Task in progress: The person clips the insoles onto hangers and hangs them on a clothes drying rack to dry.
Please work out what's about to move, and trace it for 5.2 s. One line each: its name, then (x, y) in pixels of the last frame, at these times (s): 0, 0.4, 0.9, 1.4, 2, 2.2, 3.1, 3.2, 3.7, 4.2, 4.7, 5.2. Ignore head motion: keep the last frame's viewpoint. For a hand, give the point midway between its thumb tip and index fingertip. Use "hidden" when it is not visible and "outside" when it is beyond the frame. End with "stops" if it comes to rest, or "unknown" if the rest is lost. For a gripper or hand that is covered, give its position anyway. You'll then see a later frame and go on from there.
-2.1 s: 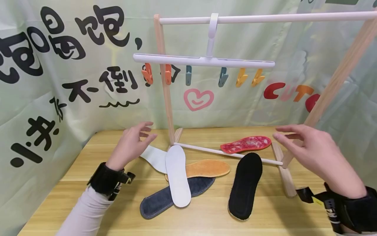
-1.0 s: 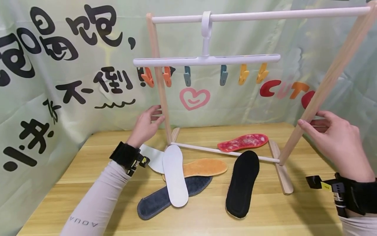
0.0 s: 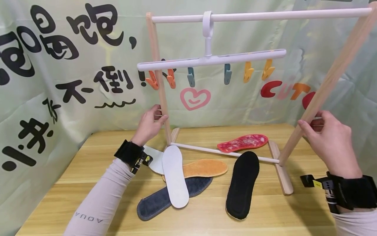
wooden drying rack: (244, 90) (237, 89) (223, 88) (214, 87) (207, 87) stops
white hanger with colored clips: (209, 60) (201, 61) (190, 62) (179, 62) stops
left hand: (169, 113) (164, 115) (155, 119) (149, 120) (144, 121) (144, 122) (144, 121) (144, 121) (144, 121) (144, 122) (141, 126) (143, 130)
right hand: (310, 120) (303, 119) (289, 115) (280, 111) (274, 108) (274, 108) (275, 108) (274, 108) (274, 108) (273, 110) (277, 114) (272, 118)

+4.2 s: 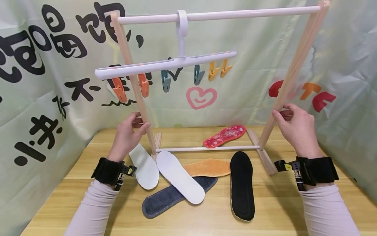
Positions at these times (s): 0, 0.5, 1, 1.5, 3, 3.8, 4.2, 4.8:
left hand: (150, 120) (147, 124) (149, 129) (154, 132) (157, 148) (158, 154) (159, 157) (160, 160)
right hand: (280, 111) (284, 115) (279, 119) (273, 121) (243, 130) (217, 133) (211, 135) (195, 139)

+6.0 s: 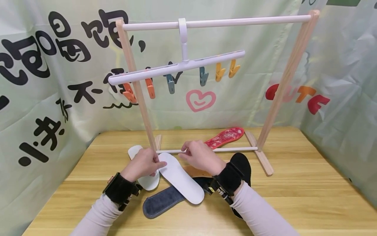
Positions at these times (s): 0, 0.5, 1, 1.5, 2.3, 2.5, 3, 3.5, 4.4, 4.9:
white insole with dark edge: (181, 178) (181, 178) (181, 178) (181, 178) (181, 182) (181, 182) (181, 182) (180, 182) (179, 176) (179, 170)
right hand: (183, 155) (180, 160) (180, 165) (183, 170) (182, 174) (181, 175) (181, 174) (181, 173) (182, 166) (183, 162)

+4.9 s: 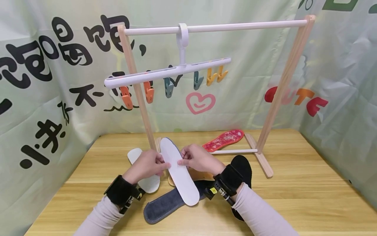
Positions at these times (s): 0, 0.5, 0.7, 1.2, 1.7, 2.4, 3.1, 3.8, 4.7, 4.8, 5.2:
white insole with dark edge: (180, 172) (179, 167) (178, 166) (177, 163) (177, 161) (175, 160) (164, 156) (153, 151) (142, 147) stops
left hand: (170, 169) (170, 164) (170, 162) (169, 157) (169, 155) (168, 153) (157, 151) (147, 145) (135, 141) stops
right hand: (183, 163) (183, 160) (183, 159) (184, 157) (184, 157) (182, 156) (176, 146) (160, 123) (141, 112) (139, 110) (130, 101)

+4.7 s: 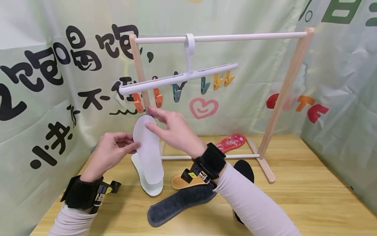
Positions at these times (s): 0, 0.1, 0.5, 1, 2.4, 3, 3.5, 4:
right hand: (149, 116) (147, 113) (139, 104) (134, 98) (134, 96) (135, 97) stops

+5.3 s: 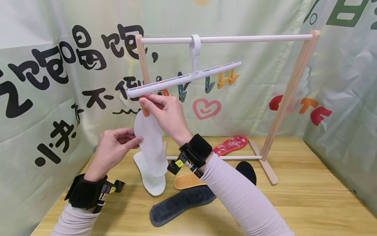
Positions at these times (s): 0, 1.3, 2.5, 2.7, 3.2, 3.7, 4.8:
white insole with dark edge: (150, 142) (152, 141) (153, 138) (153, 137) (152, 136) stops
left hand: (144, 138) (146, 138) (147, 140) (147, 141) (148, 147) (150, 149) (161, 157)
right hand: (142, 99) (146, 103) (160, 115) (162, 117) (167, 124) (175, 126) (186, 141)

